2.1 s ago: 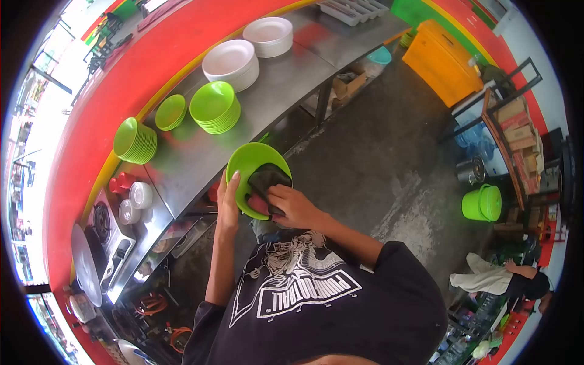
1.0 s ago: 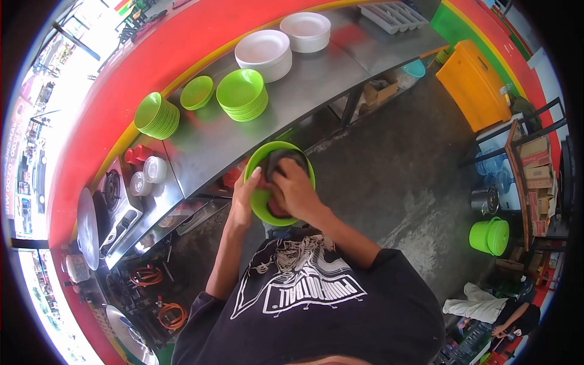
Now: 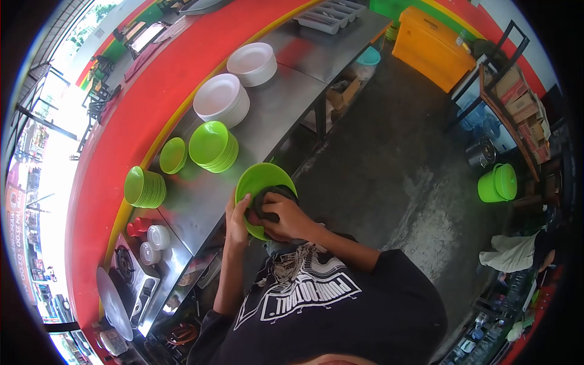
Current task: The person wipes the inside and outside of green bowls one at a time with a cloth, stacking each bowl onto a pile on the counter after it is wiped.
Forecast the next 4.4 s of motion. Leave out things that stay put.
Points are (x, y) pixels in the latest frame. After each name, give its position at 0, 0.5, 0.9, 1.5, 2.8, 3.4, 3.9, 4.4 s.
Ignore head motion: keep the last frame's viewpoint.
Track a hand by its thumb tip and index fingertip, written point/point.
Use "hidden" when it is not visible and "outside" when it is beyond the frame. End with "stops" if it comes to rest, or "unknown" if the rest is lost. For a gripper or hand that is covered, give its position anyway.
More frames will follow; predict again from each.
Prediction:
green plastic bowl: (266, 197) (241, 200) (259, 195) (277, 239) (255, 336) (244, 294) (232, 239) (223, 198)
pink and black cloth: (268, 204) (262, 198) (268, 212) (290, 247) (256, 355) (243, 313) (234, 259) (218, 217)
left hand: (247, 195)/(250, 182) (221, 199)/(227, 187) (238, 198)/(238, 186) (259, 239)/(265, 230) (239, 342)/(245, 331) (218, 296)/(229, 284) (210, 243)/(219, 234) (201, 196)/(214, 194)
right hand: (262, 224)/(262, 214) (254, 217)/(255, 206) (272, 245)/(268, 224) (293, 268)/(295, 258) (256, 364)/(253, 351) (254, 331)/(244, 316) (243, 273)/(240, 264) (225, 239)/(222, 226)

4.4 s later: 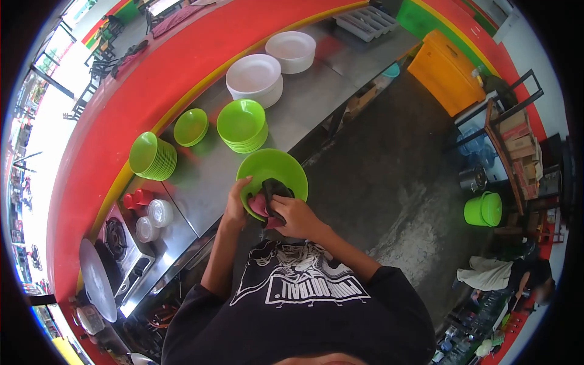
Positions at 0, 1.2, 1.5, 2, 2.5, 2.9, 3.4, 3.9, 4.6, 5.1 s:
green plastic bowl: (272, 182) (229, 138) (234, 121) (214, 151) (199, 135) (205, 152) (224, 140) (237, 124) (241, 119) (241, 119)
pink and black cloth: (268, 202) (255, 125) (248, 134) (217, 120) (226, 132) (214, 122) (263, 132) (272, 118) (279, 137) (275, 160)
left hand: (248, 177)/(261, 177) (211, 122)/(222, 128) (212, 113)/(227, 109) (210, 125)/(224, 133) (175, 131)/(193, 126) (202, 133)/(214, 151) (199, 134)/(197, 119) (220, 133)/(212, 114) (203, 130)/(202, 132) (192, 139)/(187, 143)
right hand: (271, 225)/(272, 212) (241, 144)/(249, 128) (229, 156)/(239, 135) (209, 135)/(215, 127) (216, 142)/(220, 133) (209, 130)/(212, 123) (260, 135)/(257, 127) (261, 122)/(267, 120) (284, 128)/(286, 129) (280, 149)/(284, 146)

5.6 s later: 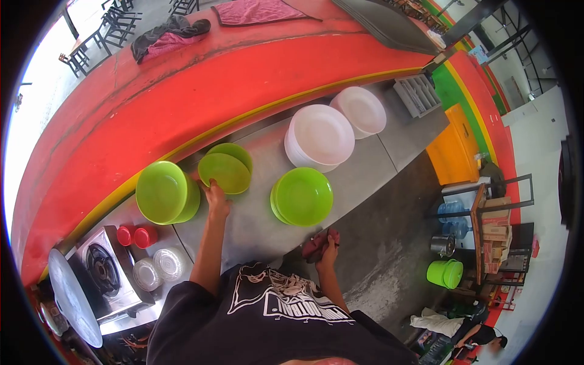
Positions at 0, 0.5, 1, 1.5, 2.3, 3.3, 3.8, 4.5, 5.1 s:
green plastic bowl: (224, 173) (253, 183) (293, 230) (304, 258) (362, 296) (371, 319) (373, 314) stops
pink and black cloth: (319, 245) (363, 241) (301, 239) (298, 273) (359, 307) (366, 323) (367, 322) (370, 325) (372, 329)
left hand: (211, 176)/(199, 177) (221, 184)/(228, 175) (267, 228)/(271, 212) (278, 249)/(284, 237) (349, 304)/(349, 289) (358, 328)/(360, 316) (361, 325)/(363, 312) (366, 322)/(367, 312) (367, 324)/(365, 314)
right hand: (330, 236)/(329, 231) (374, 248)/(374, 234) (280, 264)/(289, 242) (285, 297)/(289, 280) (349, 324)/(354, 314) (359, 336)/(364, 329) (358, 337)/(364, 328) (362, 340)/(367, 329) (365, 348)/(359, 337)

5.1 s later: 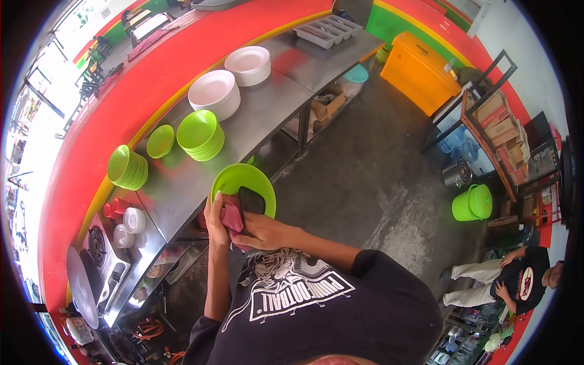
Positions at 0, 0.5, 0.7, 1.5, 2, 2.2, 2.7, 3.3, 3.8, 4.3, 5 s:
green plastic bowl: (244, 195) (237, 200) (243, 195) (238, 196) (232, 198) (230, 195) (225, 194) (222, 200) (222, 202) (225, 207) (214, 218)
pink and black cloth: (240, 212) (251, 216) (244, 217) (241, 218) (240, 220) (243, 214) (238, 215) (228, 225) (229, 228) (231, 233) (233, 231)
left hand: (218, 196)/(227, 192) (210, 193)/(222, 187) (211, 190)/(223, 185) (216, 199)/(223, 190) (209, 200)/(216, 189) (211, 199)/(214, 188) (209, 203)/(209, 188) (205, 209)/(205, 193) (205, 213)/(205, 198) (205, 216)/(212, 204) (190, 215)/(200, 205)
right hand: (235, 243)/(229, 227) (249, 239)/(245, 223) (244, 244)/(240, 226) (240, 243)/(239, 226) (242, 242)/(237, 226) (244, 236)/(239, 219) (239, 239)/(234, 223) (229, 247)/(224, 231) (233, 249)/(226, 234) (238, 258)/(226, 238) (237, 247)/(226, 231)

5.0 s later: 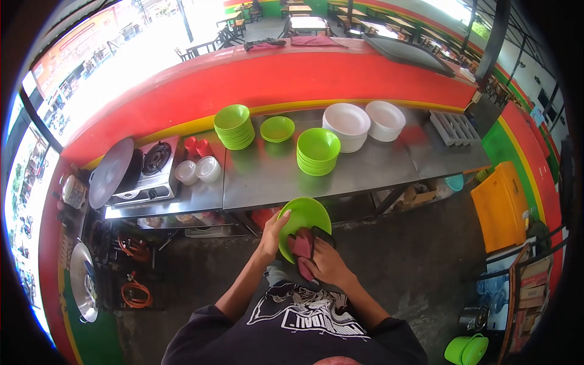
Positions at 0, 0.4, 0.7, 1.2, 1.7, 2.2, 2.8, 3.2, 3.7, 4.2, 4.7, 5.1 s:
green plastic bowl: (304, 228) (299, 207) (297, 215) (310, 229) (292, 230) (309, 222) (309, 248) (300, 185) (307, 158) (310, 147) (317, 143) (319, 143)
pink and black cloth: (307, 248) (295, 229) (304, 235) (315, 249) (299, 246) (341, 231) (333, 221) (322, 208) (332, 152) (337, 154) (339, 152) (344, 178)
left hand: (288, 212)/(298, 210) (285, 207)/(289, 198) (285, 210)/(288, 199) (297, 221)/(300, 212) (281, 222)/(286, 212) (287, 197)/(298, 206) (309, 215)/(312, 231) (278, 160)/(293, 169) (298, 146)/(288, 156) (303, 141)/(305, 135) (300, 142)/(309, 133) (276, 138)/(269, 139)
right hand: (300, 262)/(300, 244) (287, 243)/(289, 228) (299, 248)/(297, 234) (306, 264)/(308, 249) (294, 266)/(295, 250) (324, 237)/(334, 217) (316, 238)/(324, 221) (297, 217)/(309, 203) (325, 149)/(328, 152) (328, 153)/(335, 150) (333, 150)/(341, 147) (347, 171)/(351, 174)

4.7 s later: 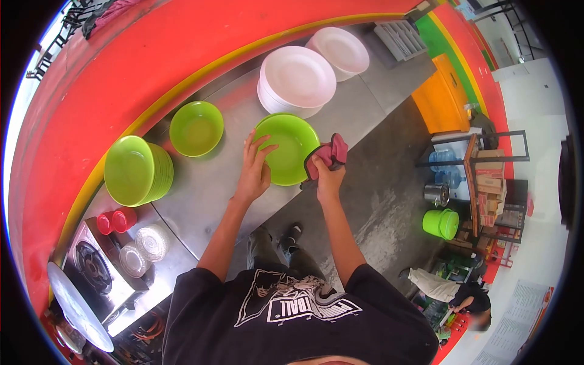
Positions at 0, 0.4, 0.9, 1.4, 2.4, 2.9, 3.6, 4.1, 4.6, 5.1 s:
green plastic bowl: (196, 129) (196, 128) (197, 131) (192, 128) (372, 238) (392, 257) (365, 280) (346, 257) (349, 214) (312, 217)
pink and black cloth: (327, 158) (338, 184) (326, 224) (339, 225) (357, 257) (376, 252) (357, 282) (336, 262) (344, 220) (323, 219)
left hand: (264, 164)/(274, 146) (202, 146)/(191, 148) (190, 144)/(170, 144) (179, 126)/(168, 114) (355, 242)/(346, 222) (382, 263)/(373, 245) (359, 286)/(341, 274) (334, 268)/(319, 246) (337, 220)/(325, 193) (294, 235)/(283, 215)
right hand: (316, 156)/(325, 147) (341, 176)/(344, 173) (328, 215)/(330, 211) (343, 216)/(341, 213) (348, 280)/(338, 264) (372, 265)/(374, 260) (352, 296)/(352, 288) (337, 280)/(332, 271) (339, 245)/(341, 228) (321, 247)/(320, 232)

